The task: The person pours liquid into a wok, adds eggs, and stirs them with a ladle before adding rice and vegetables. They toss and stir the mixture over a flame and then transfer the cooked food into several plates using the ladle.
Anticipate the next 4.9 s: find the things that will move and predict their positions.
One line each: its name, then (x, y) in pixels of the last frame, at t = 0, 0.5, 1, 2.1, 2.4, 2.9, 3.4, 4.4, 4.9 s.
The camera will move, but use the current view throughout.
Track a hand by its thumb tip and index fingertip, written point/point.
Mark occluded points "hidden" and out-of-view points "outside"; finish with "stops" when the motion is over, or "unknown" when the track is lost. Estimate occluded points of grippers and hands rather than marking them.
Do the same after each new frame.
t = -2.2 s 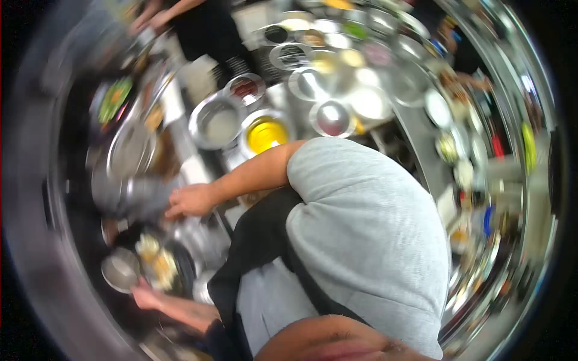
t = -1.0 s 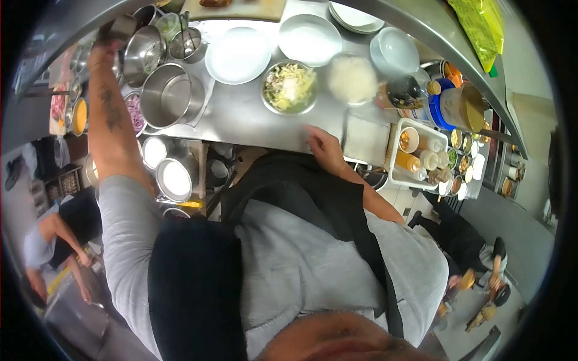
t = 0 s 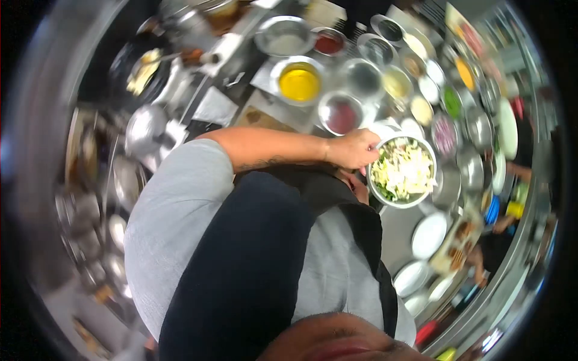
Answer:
steel mixing bowl for chopped vegetables: (402, 171) (137, 102) (131, 133) (133, 137) (130, 149) (125, 156) (127, 156) (127, 156) (127, 151)
long steel ladle with wooden grip: (170, 56) (119, 67) (121, 62) (134, 52) (139, 56) (129, 71) (133, 61) (142, 60) (151, 66)
left hand: (377, 155)/(374, 158) (131, 122)/(135, 122) (127, 147)/(131, 146) (132, 149)/(135, 147) (130, 163)/(133, 161) (124, 168)/(127, 165) (128, 170)/(131, 168) (127, 169)/(130, 168) (126, 163)/(129, 162)
right hand: (341, 181)/(341, 172) (168, 60)/(157, 53) (150, 64)/(147, 58) (156, 58)/(152, 55) (161, 60)/(154, 51) (145, 75)/(144, 68) (149, 60)/(144, 55) (153, 63)/(149, 58) (157, 69)/(149, 63)

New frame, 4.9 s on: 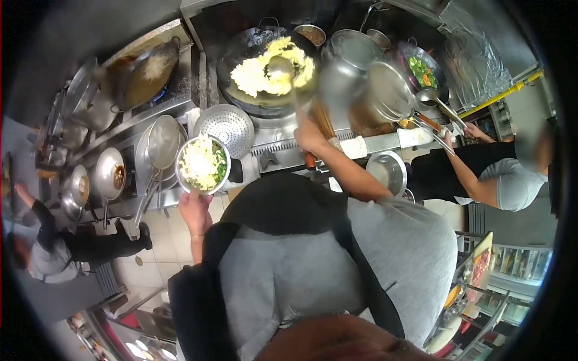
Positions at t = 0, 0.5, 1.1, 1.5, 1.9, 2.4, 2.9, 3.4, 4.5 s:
steel mixing bowl for chopped vegetables: (202, 165) (209, 163) (207, 166) (214, 160) (233, 142) (234, 58) (268, 57) (356, 321) outside
steel mixing bowl for rice: hidden hidden hidden hidden hidden hidden outside outside (351, 359)
long steel ladle with wooden grip: (294, 101) (287, 89) (309, 60) (298, 94) (301, 84) (347, 125) (346, 132) (346, 132) hidden
left hand: (195, 184)/(198, 184) (201, 185)/(205, 186) (202, 187)/(204, 187) (208, 181)/(210, 181) (226, 162)/(229, 164) (216, 74)/(216, 82) (267, 61)/(261, 58) (353, 309)/(350, 310) (335, 312)/(334, 313)
right hand: (301, 123)/(299, 103) (300, 110)/(297, 95) (316, 92)/(317, 75) (318, 120)/(311, 105) (326, 115)/(323, 97) (357, 152)/(366, 135) (339, 316)/(348, 320) outside (336, 334)/(339, 330)

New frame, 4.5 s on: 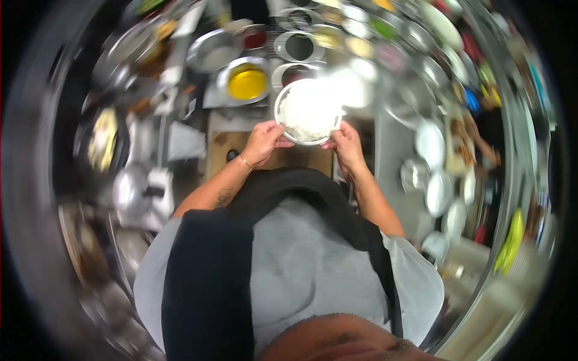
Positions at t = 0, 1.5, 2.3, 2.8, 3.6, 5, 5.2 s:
steel mixing bowl for rice: (309, 111) (316, 99) hidden hidden hidden hidden hidden
long steel ladle with wooden grip: hidden (238, 63) (357, 89) (333, 74) (223, 76) (116, 120) (116, 120)
small black cloth: (154, 191) (154, 191) (154, 191) (154, 191) (152, 192) (160, 201) (151, 209)
left hand: (282, 126)/(290, 128) (263, 110)/(262, 112) (324, 159)/(320, 155) (218, 198)/(215, 203) (155, 187)/(154, 196) (155, 192)/(155, 198) (143, 204)/(148, 204)
right hand: (330, 132)/(325, 127) (280, 133)/(280, 123) (363, 133)/(373, 112) (342, 107)/(344, 85) (237, 94)/(230, 77) (105, 74)/(103, 66) (110, 76)/(113, 73)

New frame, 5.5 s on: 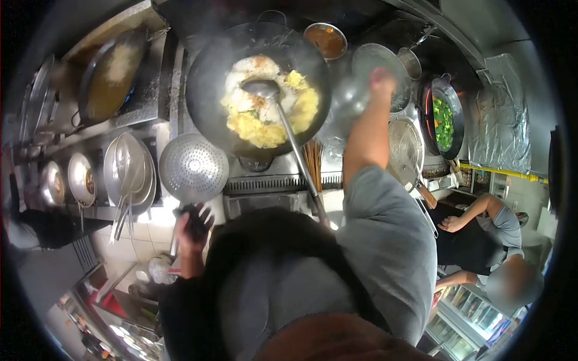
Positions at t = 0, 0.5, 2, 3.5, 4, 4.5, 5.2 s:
long steel ladle with wooden grip: (294, 144) (294, 144) (282, 205) (268, 136) (302, 151) (307, 185) (316, 161)
large black wok: (258, 89) (258, 89) (250, 120) (248, 117) (243, 133) (240, 126) (240, 121)
small black cloth: (194, 222) (228, 171) (227, 165) (228, 167) (227, 209) (216, 198) (223, 194)
left hand: (185, 214)/(193, 204) (221, 159)/(232, 169) (232, 173)/(237, 175) (231, 171)/(234, 173) (228, 210)/(230, 212) (221, 203)/(225, 202) (227, 194)/(230, 196)
right hand: (383, 67)/(377, 64) (299, 90)/(307, 76) (301, 268)/(297, 246) (321, 30)/(308, 98) (390, 143)/(362, 161) (440, 197)/(404, 206) (449, 171)/(412, 186)

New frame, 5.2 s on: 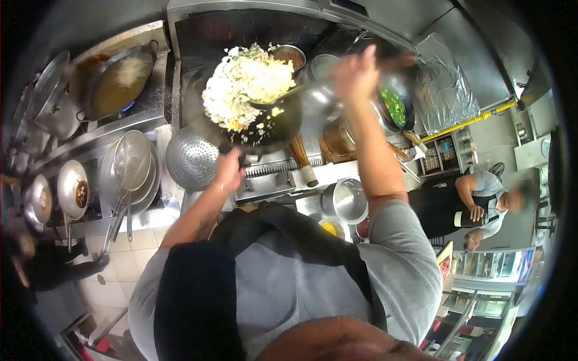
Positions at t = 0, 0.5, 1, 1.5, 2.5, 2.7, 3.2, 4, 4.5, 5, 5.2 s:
long steel ladle with wooden grip: (310, 87) (281, 65) (280, 76) (275, 78) (255, 64) (266, 69) (279, 82) (285, 60) (300, 84) (288, 116) (301, 100)
large black wok: (244, 99) (248, 94) (248, 94) (248, 94) (248, 94) (248, 94) (248, 94) (244, 99) (243, 109) (248, 101) (243, 121)
small black cloth: (235, 154) (220, 150) (207, 198) (185, 224) (188, 227) (194, 228) (198, 174) (238, 139) (230, 154) (232, 144) (230, 178)
left hand: (241, 147)/(244, 150) (227, 137)/(228, 151) (206, 193)/(207, 197) (187, 223)/(194, 221) (194, 225)/(195, 222) (201, 230)/(206, 226) (193, 162)/(199, 165) (245, 137)/(247, 142) (237, 150)/(239, 153) (239, 145)/(241, 149) (235, 165)/(239, 168)
right hand: (371, 47)/(362, 65) (314, 14)/(311, 28) (308, 17)/(313, 34) (284, 31)/(288, 44) (236, 19)/(242, 33) (250, 16)/(253, 30) (284, 37)/(288, 51) (311, 6)/(313, 20) (354, 32)/(347, 55) (331, 76)/(326, 95) (358, 52)/(350, 74)

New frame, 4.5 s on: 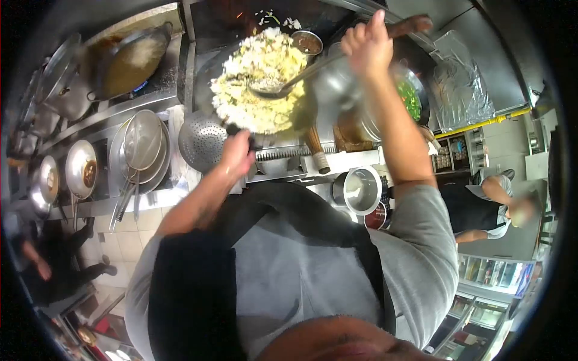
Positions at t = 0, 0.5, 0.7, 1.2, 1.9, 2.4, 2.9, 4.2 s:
long steel ladle with wooden grip: (318, 67) (304, 99) (318, 83) (313, 95) (316, 84) (341, 48) (290, 49) (330, 52)
large black wok: (257, 90) (263, 83) (258, 102) (258, 87) (253, 98) (263, 78) (266, 74) (266, 74)
small black cloth: (242, 135) (245, 125) (241, 159) (246, 125) (239, 146) (251, 120) (230, 161) (186, 175)
left hand: (249, 131)/(252, 135) (252, 126)/(254, 131) (247, 146)/(251, 150) (248, 124)/(250, 131) (247, 135)/(249, 138) (255, 116)/(256, 122) (235, 153)/(238, 160) (191, 166)/(194, 168)
right hand: (374, 18)/(366, 40) (349, 60)/(343, 79) (378, 38)/(369, 60) (365, 58)/(358, 77) (371, 47)/(361, 65) (420, 13)/(404, 33) (299, 5)/(300, 21) (359, 12)/(357, 23)

